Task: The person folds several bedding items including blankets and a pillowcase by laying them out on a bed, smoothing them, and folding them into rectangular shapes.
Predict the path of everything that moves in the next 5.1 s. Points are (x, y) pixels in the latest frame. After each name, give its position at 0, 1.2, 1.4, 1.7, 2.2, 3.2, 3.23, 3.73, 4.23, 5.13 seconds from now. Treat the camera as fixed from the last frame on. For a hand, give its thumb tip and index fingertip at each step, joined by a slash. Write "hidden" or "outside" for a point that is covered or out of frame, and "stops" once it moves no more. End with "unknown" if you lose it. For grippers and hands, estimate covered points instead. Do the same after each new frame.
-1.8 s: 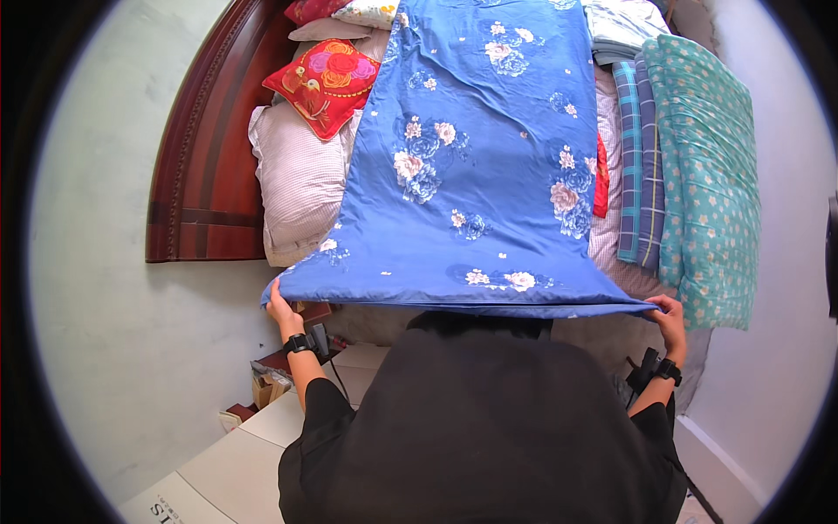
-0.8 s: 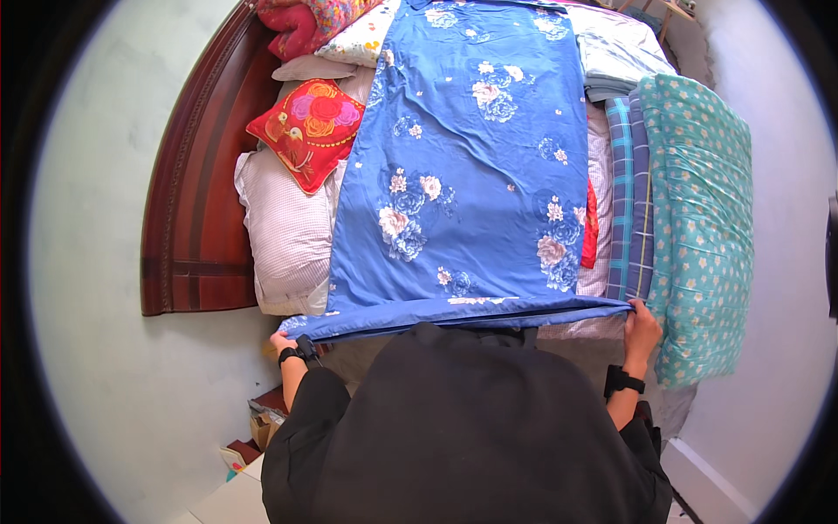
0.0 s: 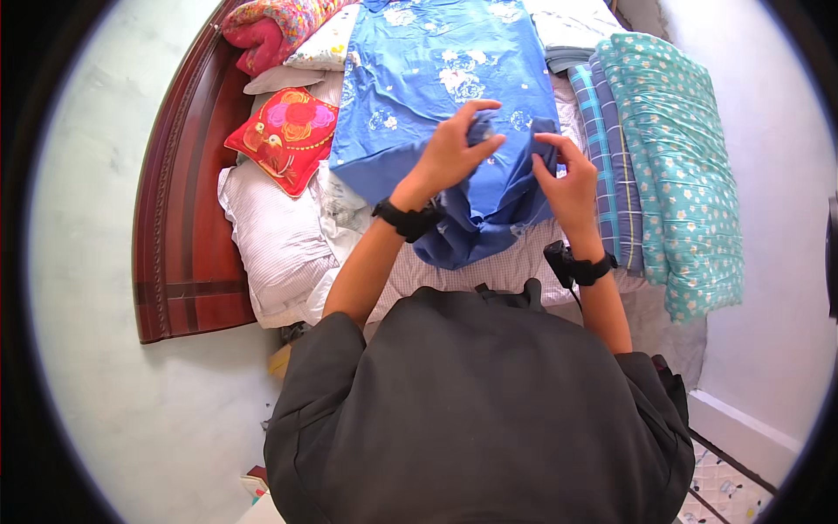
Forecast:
blue floral bedsheet: (439, 98) (457, 108) (460, 111) (462, 113) (468, 111) (467, 173) (465, 173) (470, 158) (439, 97) (482, 159)
left hand: (497, 137)/(493, 107) (487, 155)/(505, 141) (483, 167)/(496, 153) (483, 175)/(488, 169) (492, 171)/(518, 162) (212, 265)/(213, 263) (210, 270)/(211, 268) (254, 178)/(247, 167) (492, 145)/(501, 139) (457, 114)/(464, 106)
right hand: (539, 153)/(544, 136) (508, 177)/(516, 163) (515, 177)/(517, 171) (521, 178)/(521, 173) (516, 182)/(512, 177) (711, 253)/(716, 251) (710, 250)/(715, 248) (654, 156)/(676, 131) (519, 157)/(539, 109) (508, 184)/(523, 156)

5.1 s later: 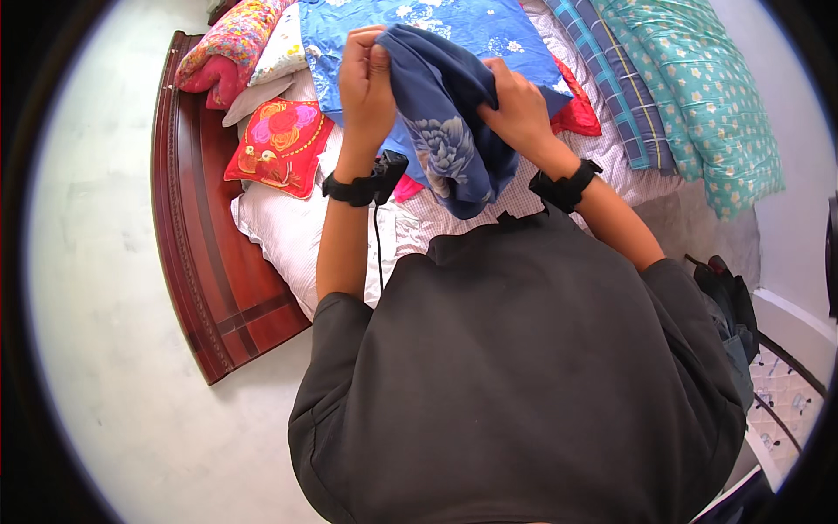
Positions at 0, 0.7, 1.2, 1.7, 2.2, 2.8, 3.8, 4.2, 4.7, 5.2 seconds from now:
blue floral bedsheet: (439, 79) (420, 91) (420, 110) (415, 117) (420, 105) (424, 102) (421, 105) (422, 110) (426, 110) (437, 99)
left hand: (381, 41)/(391, 32) (291, 93)/(305, 79) (278, 125)/(284, 110) (267, 130)/(276, 118) (297, 122)/(308, 109) (299, 127)/(311, 116) (262, 153)/(272, 147) (270, 168)/(275, 159) (276, 186)/(283, 177) (393, 250)/(397, 246)
right hand: (485, 99)/(488, 63) (477, 152)/(468, 149) (512, 180)/(507, 179) (531, 195)/(521, 194) (492, 185)/(488, 183) (474, 189)/(460, 178) (544, 173)/(546, 162) (546, 181)/(555, 179) (579, 135)/(576, 135) (600, 206)/(598, 196)

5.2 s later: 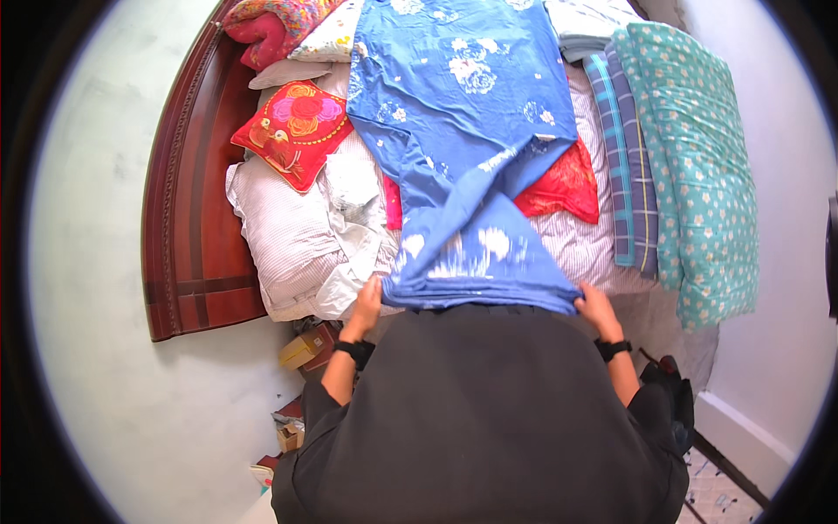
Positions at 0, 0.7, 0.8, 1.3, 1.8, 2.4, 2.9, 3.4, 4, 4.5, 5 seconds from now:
blue floral bedsheet: (461, 144) (462, 152) (458, 157) (392, 280) (389, 258) (429, 29) stops
left hand: (377, 279)/(380, 276) (425, 315)/(415, 323) (424, 317)/(411, 323) (341, 399)/(332, 398) (355, 386)/(344, 385) (428, 362)/(419, 359) (565, 324)/(555, 320) (699, 373)/(702, 363) (745, 274)/(745, 233) (752, 246)/(743, 240) (741, 151)/(735, 152)
right hand: (579, 295)/(580, 286) (577, 330)/(579, 327) (580, 327)/(582, 321) (518, 379)/(512, 364) (478, 384)/(477, 371) (472, 382)/(474, 375) (632, 356)/(630, 355) (666, 378)/(661, 379) (721, 355)/(717, 358) (771, 257)/(771, 255) (768, 187)/(769, 191)

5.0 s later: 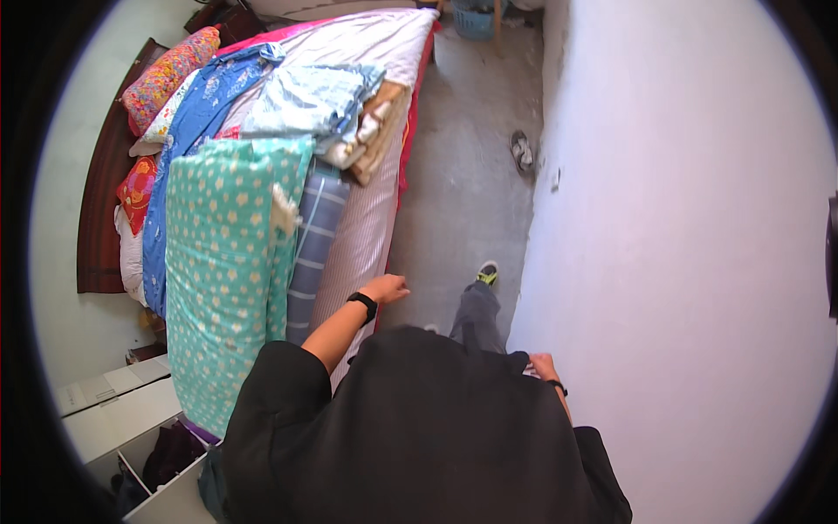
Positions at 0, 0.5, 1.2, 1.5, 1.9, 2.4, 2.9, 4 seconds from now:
blue floral bedsheet: (190, 124) (190, 124) (190, 124) (190, 124) (190, 124) (190, 124) (190, 124) (233, 86)
left hand: (407, 289)/(400, 286) (394, 211)/(386, 219) outside/(425, 3) (412, 27)/(407, 34) (408, 24)/(407, 31) (343, 1)/(345, 5) (318, 5)/(320, 10) (266, 47)/(262, 54)
right hand: (528, 349)/(527, 356) (550, 139)/(557, 151) (548, 73)/(547, 78) outside outside outside outside (212, 66)/(213, 67)

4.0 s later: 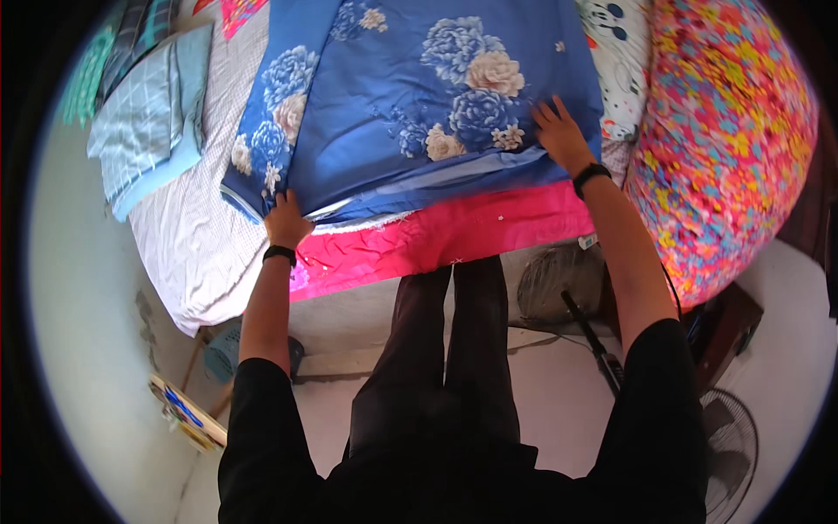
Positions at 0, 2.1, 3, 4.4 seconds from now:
blue floral bedsheet: (399, 92) outside (484, 2) (471, 69)
left hand: (307, 212)/(292, 188) (529, 216)/(537, 202) (398, 222)/(393, 196) (347, 220)/(339, 191)
right hand: (546, 132)/(543, 127) (578, 133)/(571, 144) (700, 145)/(689, 152) (618, 117)/(615, 115)

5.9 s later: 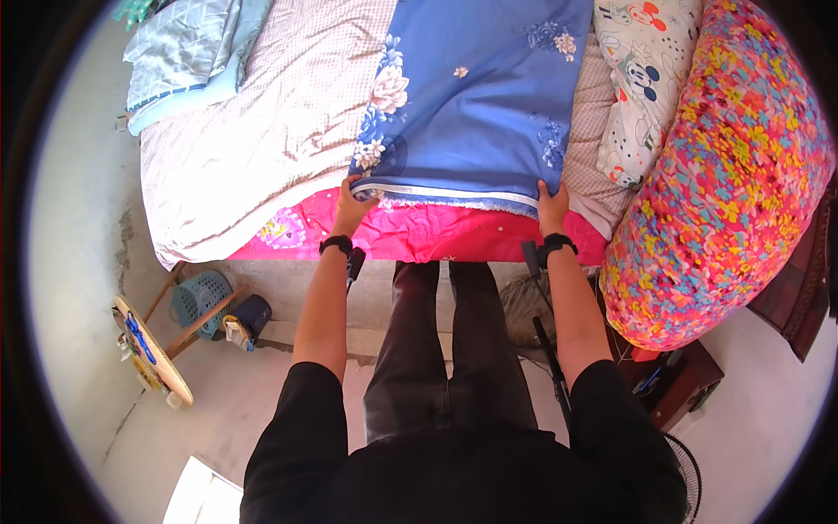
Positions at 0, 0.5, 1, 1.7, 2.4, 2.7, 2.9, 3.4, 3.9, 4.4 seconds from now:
blue floral bedsheet: (478, 79) (475, 14) (506, 4) (482, 34) (503, 27) outside hidden (309, 503) (396, 227) outside
left hand: (373, 192)/(358, 173) (341, 180)/(340, 173) (298, 329)/(299, 318) (346, 276)/(356, 269) (343, 325)/(353, 320) (250, 450)/(263, 457) (240, 523)/outside (258, 475)/(263, 475) (287, 395)/(301, 386) outside
right hand: (539, 177)/(550, 177) (613, 167)/(609, 161) (629, 318)/(635, 289) (590, 281)/(603, 251) (612, 320)/(606, 318) (696, 441)/(695, 439) outside (563, 514)/(562, 509) (565, 406)/(557, 401) (709, 18)/(677, 4)

